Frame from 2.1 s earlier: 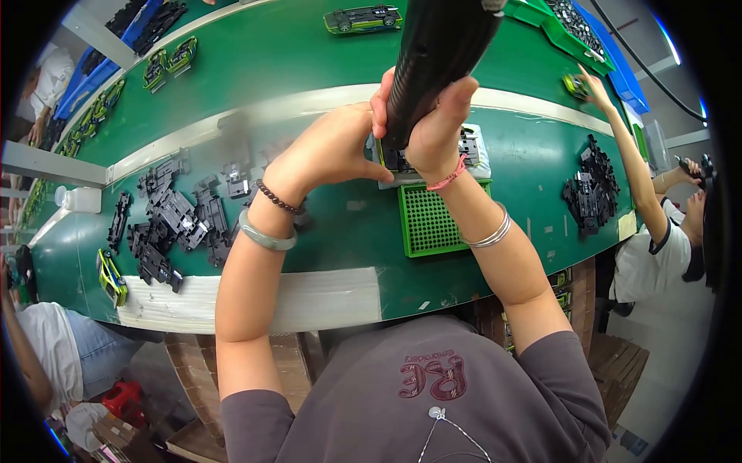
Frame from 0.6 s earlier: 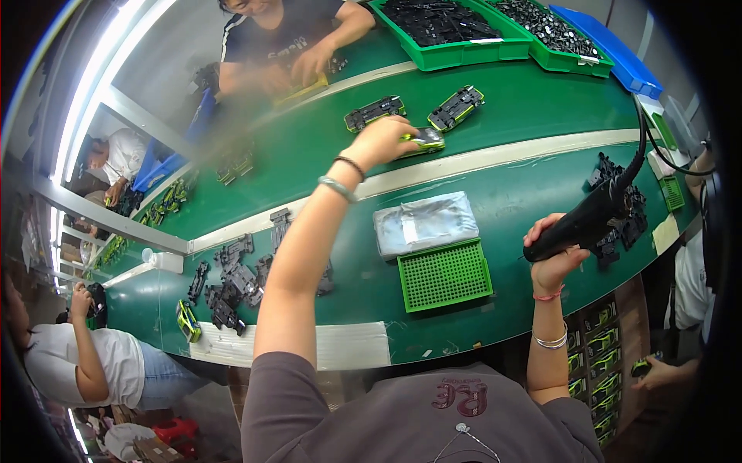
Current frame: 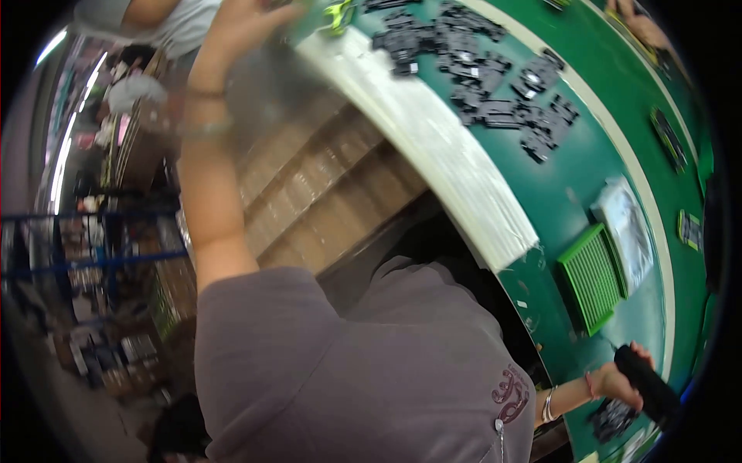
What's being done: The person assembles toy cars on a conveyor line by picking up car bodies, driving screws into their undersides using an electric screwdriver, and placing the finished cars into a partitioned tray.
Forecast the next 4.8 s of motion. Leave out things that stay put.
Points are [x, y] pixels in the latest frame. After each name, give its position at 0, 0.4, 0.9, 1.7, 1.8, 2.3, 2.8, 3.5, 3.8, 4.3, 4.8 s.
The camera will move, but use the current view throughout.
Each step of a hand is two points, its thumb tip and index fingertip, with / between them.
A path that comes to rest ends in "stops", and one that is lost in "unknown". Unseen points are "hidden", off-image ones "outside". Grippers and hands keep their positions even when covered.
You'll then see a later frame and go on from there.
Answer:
black electric screwdriver: [647, 384] [650, 366] [647, 368] [637, 397] [638, 393] [626, 406] [634, 405] [660, 359] [662, 346] [669, 323] hidden
lime green toy car: [299, 21] [221, 209] [225, 208] hidden hidden hidden hidden hidden hidden hidden hidden
lime green toy car: [668, 139] [668, 139] [668, 139] [668, 139] [668, 139] [636, 93] [635, 246] stops
left hand: [314, 10]/outside [222, 210]/[212, 210] [233, 209]/[222, 211] [259, 93]/[253, 83] [362, 37]/[359, 16] [618, 92]/[627, 80] [617, 246]/[642, 244] stops
right hand: [635, 418]/[649, 358] [658, 360]/[658, 309] [658, 291]/[645, 257] [619, 418]/[636, 368] [619, 414]/[634, 362] [606, 424]/[628, 366] [613, 423]/[634, 365] [629, 398]/[644, 296] [635, 383]/[643, 289] [650, 351]/[641, 274] unknown

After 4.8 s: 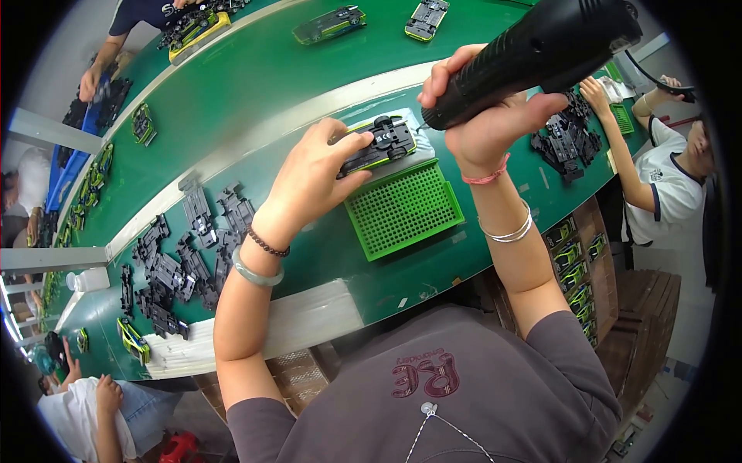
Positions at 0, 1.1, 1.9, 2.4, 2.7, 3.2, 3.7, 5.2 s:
black electric screwdriver: [527, 58] [554, 94] [484, 40] [437, 48] [437, 53] [502, 115] [466, 107] [307, 76]
lime green toy car: [371, 146] [370, 139] [369, 144] [368, 146] [368, 149] [358, 147] [359, 148] [349, 155]
left hand: [362, 173]/[368, 137] [388, 166]/[383, 155] [360, 178]/[368, 140] [356, 178]/[369, 142] [356, 178]/[370, 143] [356, 176]/[366, 142] [358, 175]/[366, 141] [323, 188]/[311, 148]
right hand: [580, 118]/[445, 64] [587, 175]/[446, 80] [530, 91]/[414, 69] [473, 58]/[393, 80] [473, 56]/[393, 81] [547, 188]/[416, 138] [504, 166]/[393, 137] [337, 104]/[284, 120]

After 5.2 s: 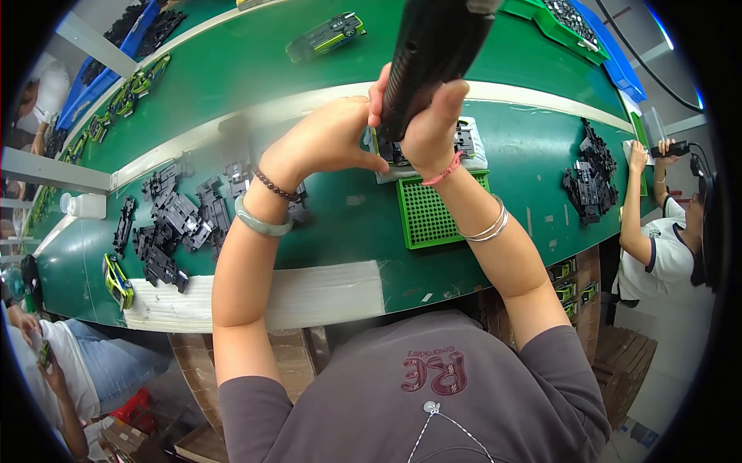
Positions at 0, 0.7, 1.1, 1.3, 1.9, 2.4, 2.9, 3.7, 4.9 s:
black electric screwdriver: [431, 58] [526, 61] [582, 170] [579, 168] [577, 170] [579, 171] [565, 136] [579, 149] [575, 188]
lime green toy car: [423, 144] [417, 142] [371, 78] [227, 40] hidden hidden hidden hidden hidden
lime green toy car: hidden hidden hidden hidden [274, 34] [208, 75] [177, 406] [171, 353] [287, 275]
left hand: [380, 168]/[378, 127] [382, 170]/[385, 123] [360, 72]/[353, 33] [217, 25]/[216, 12] [278, 18]/[275, 9] [200, 89]/[201, 64] [171, 415]/[166, 405] [139, 370]/[157, 328] [222, 275]/[286, 240]
right hand: [470, 93]/[377, 89] [564, 121]/[433, 76] [594, 204]/[546, 157] [589, 205]/[542, 160] [588, 206]/[540, 162] [590, 204]/[543, 158] [583, 163]/[533, 129] [589, 180]/[543, 139] [603, 216]/[523, 189]

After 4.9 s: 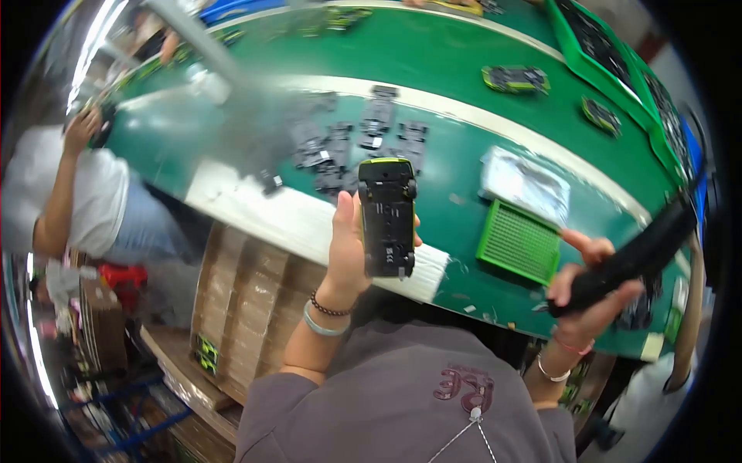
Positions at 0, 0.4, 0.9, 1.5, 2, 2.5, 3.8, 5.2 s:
black electric screwdriver: [626, 260] [573, 247] [567, 250] [560, 252] [586, 261] [638, 291] [640, 292] [630, 300]
lime green toy car: [387, 218] [469, 252] [474, 254] [463, 254] [460, 249] [367, 42] [258, 61] [209, 153]
left hand: [336, 187]/[401, 192] [434, 219]/[482, 232] [458, 222]/[489, 228] [431, 206]/[485, 235] [432, 207]/[475, 223] [356, 55]/[352, 43] [242, 87]/[239, 67] [210, 154]/[194, 155]
right hand: [638, 292]/[589, 247] [519, 299]/[515, 265] [525, 290]/[513, 269] [503, 298]/[506, 259] [546, 299]/[536, 265] [627, 283]/[621, 269] [628, 287]/[621, 269] [616, 288]/[614, 272]

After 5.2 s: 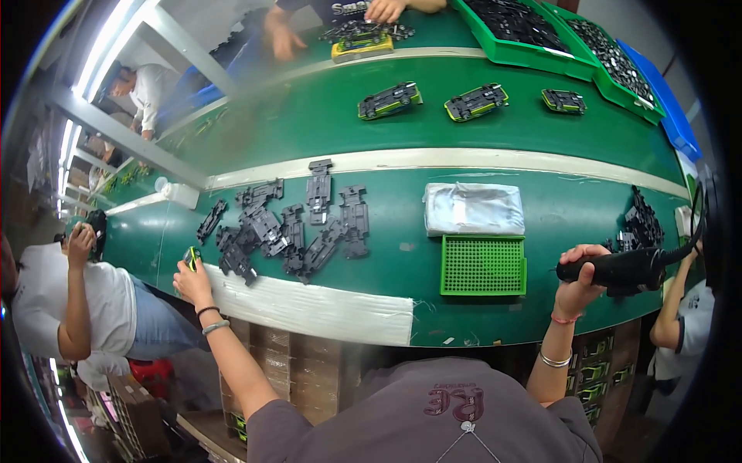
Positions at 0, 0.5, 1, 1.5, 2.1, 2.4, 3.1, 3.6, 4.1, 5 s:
black electric screwdriver: [612, 271] [611, 270] [615, 261] [629, 265] [571, 234] [565, 231] [596, 171] [571, 155] [550, 151] [573, 238]
lime green toy car: [390, 101] [394, 100] [461, 156] [484, 206] stops
left hand: [195, 261]/[182, 263] [380, 111]/[379, 89] [432, 177]/[442, 152] [459, 222]/[478, 197] stops
right hand: [589, 269]/[587, 250] [586, 269]/[584, 249] [585, 260]/[582, 244] [629, 320]/[594, 238] [581, 292]/[510, 231] [568, 285]/[502, 228] [618, 222]/[540, 158] [597, 194]/[527, 157] [577, 172]/[512, 156] [584, 295]/[517, 235]

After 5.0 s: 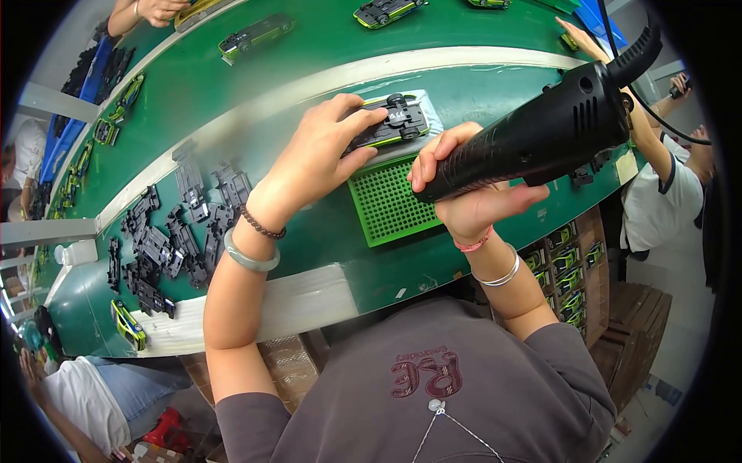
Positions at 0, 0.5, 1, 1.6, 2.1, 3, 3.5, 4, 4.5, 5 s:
black electric screwdriver: [527, 137] [516, 132] [492, 34] [332, 33] [315, 35] [563, 142] [565, 148] [559, 135] [552, 99] [556, 102]
lime green toy car: [383, 123] [383, 121] [356, 130] [364, 131] [360, 127] [151, 114] [115, 118] hidden hidden hidden
lime green toy car: hidden hidden hidden hidden hidden hidden [243, 25] [154, 107] [217, 419] [259, 422]
left hand: [368, 149]/[385, 112] [368, 147]/[383, 110] [319, 165]/[313, 113] [325, 164]/[313, 123] [327, 170]/[320, 122] [164, 101]/[152, 86] [245, 10]/[245, 4] [152, 122]/[144, 106] [217, 421]/[213, 425] [248, 417]/[252, 423]
right hand: [559, 206]/[447, 147] [538, 204]/[421, 152] [594, 133]/[373, 50] [381, 57]/[294, 82] [346, 63]/[291, 91] [580, 185]/[518, 132] [582, 191]/[519, 136] [573, 174]/[514, 121] [578, 127]/[519, 88] [574, 131]/[517, 84]

